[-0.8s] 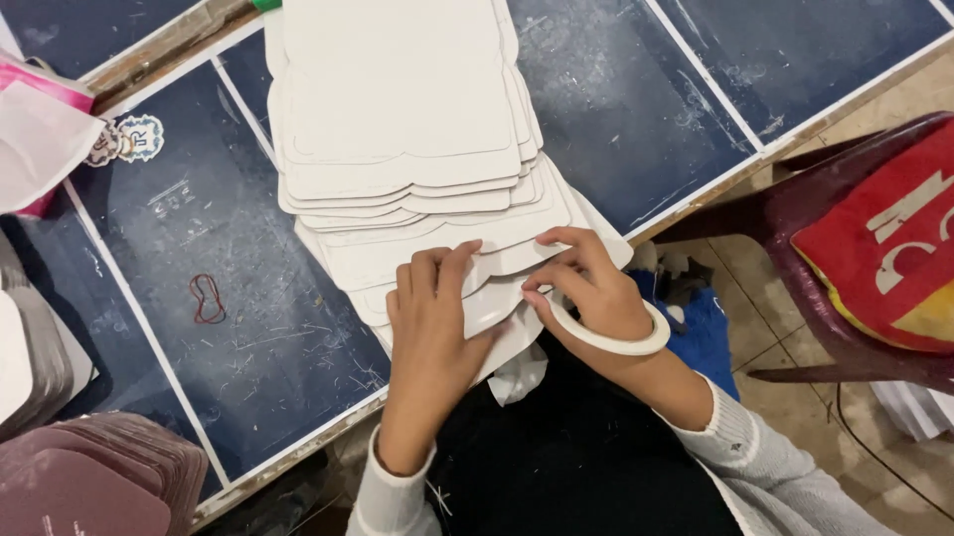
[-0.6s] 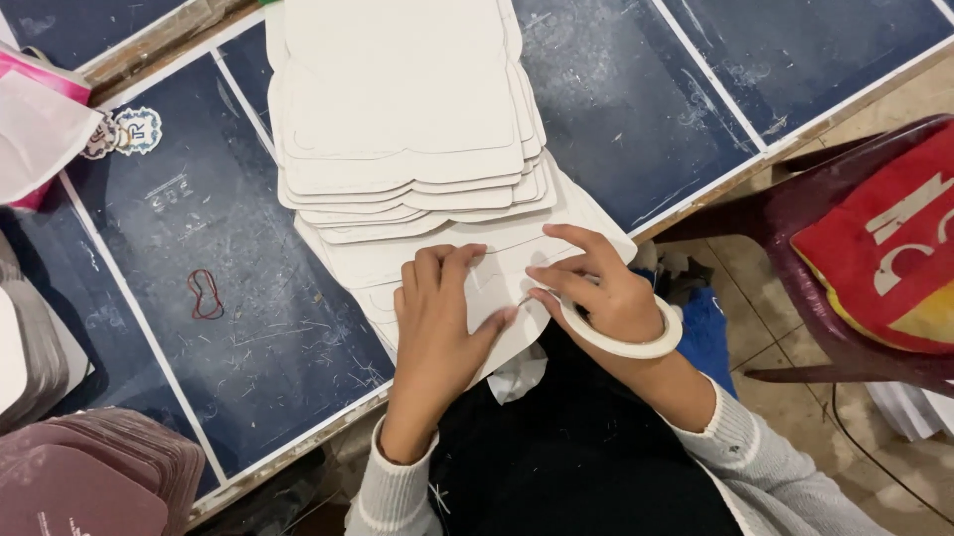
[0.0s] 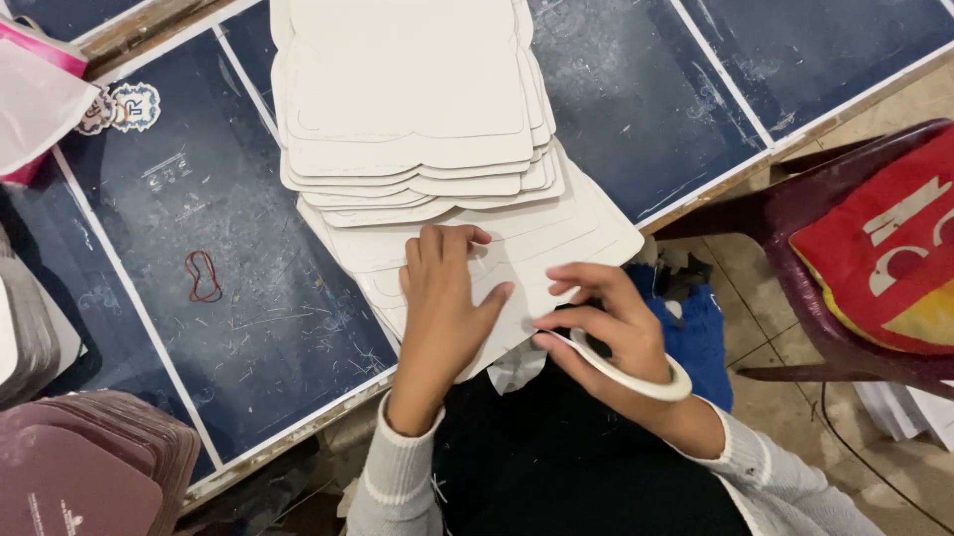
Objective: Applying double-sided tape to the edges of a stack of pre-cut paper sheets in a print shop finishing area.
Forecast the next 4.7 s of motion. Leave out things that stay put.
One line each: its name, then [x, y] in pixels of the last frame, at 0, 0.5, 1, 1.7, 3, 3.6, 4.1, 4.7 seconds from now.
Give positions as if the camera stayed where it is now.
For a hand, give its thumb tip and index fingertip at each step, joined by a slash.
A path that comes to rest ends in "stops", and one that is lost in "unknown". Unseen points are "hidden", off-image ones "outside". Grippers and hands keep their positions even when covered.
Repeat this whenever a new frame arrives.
white double-sided tape roll: [629, 363] [580, 370] [645, 326] [612, 314] [581, 367] [634, 330] [617, 318] [629, 372]
left hand: [508, 297]/[483, 245] [481, 360]/[446, 326] [487, 357]/[453, 313] [490, 318]/[476, 220] [469, 365]/[416, 311] [536, 334]/[497, 271] [505, 314]/[490, 239] [510, 300]/[484, 241]
right hand: [537, 337]/[538, 328] [491, 361]/[495, 358] [557, 305]/[571, 305] [532, 282]/[536, 280] [490, 358]/[487, 329] [548, 309]/[563, 305] [536, 277]/[540, 276] [534, 332]/[536, 322]

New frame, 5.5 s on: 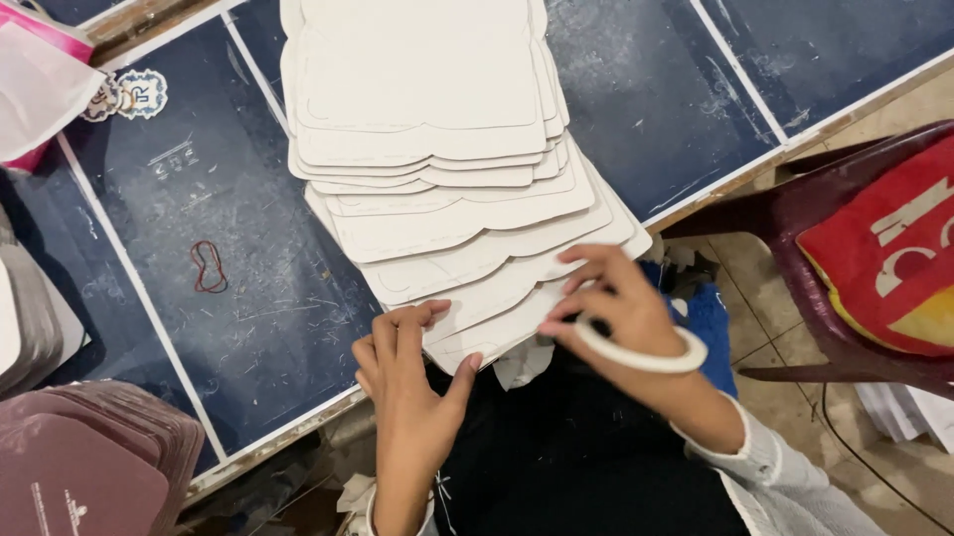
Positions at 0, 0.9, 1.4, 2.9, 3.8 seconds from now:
white double-sided tape roll: [639, 342] [626, 309] [630, 340] [664, 329] [623, 335]
left hand: [478, 354]/[448, 310] [508, 305]/[497, 219] [521, 289]/[486, 224] [528, 310]/[524, 258] [517, 288]/[481, 227]
right hand: [538, 330]/[551, 309] [542, 280]/[544, 271] [550, 300]/[551, 298] [568, 286]/[578, 281] [549, 297]/[548, 295]

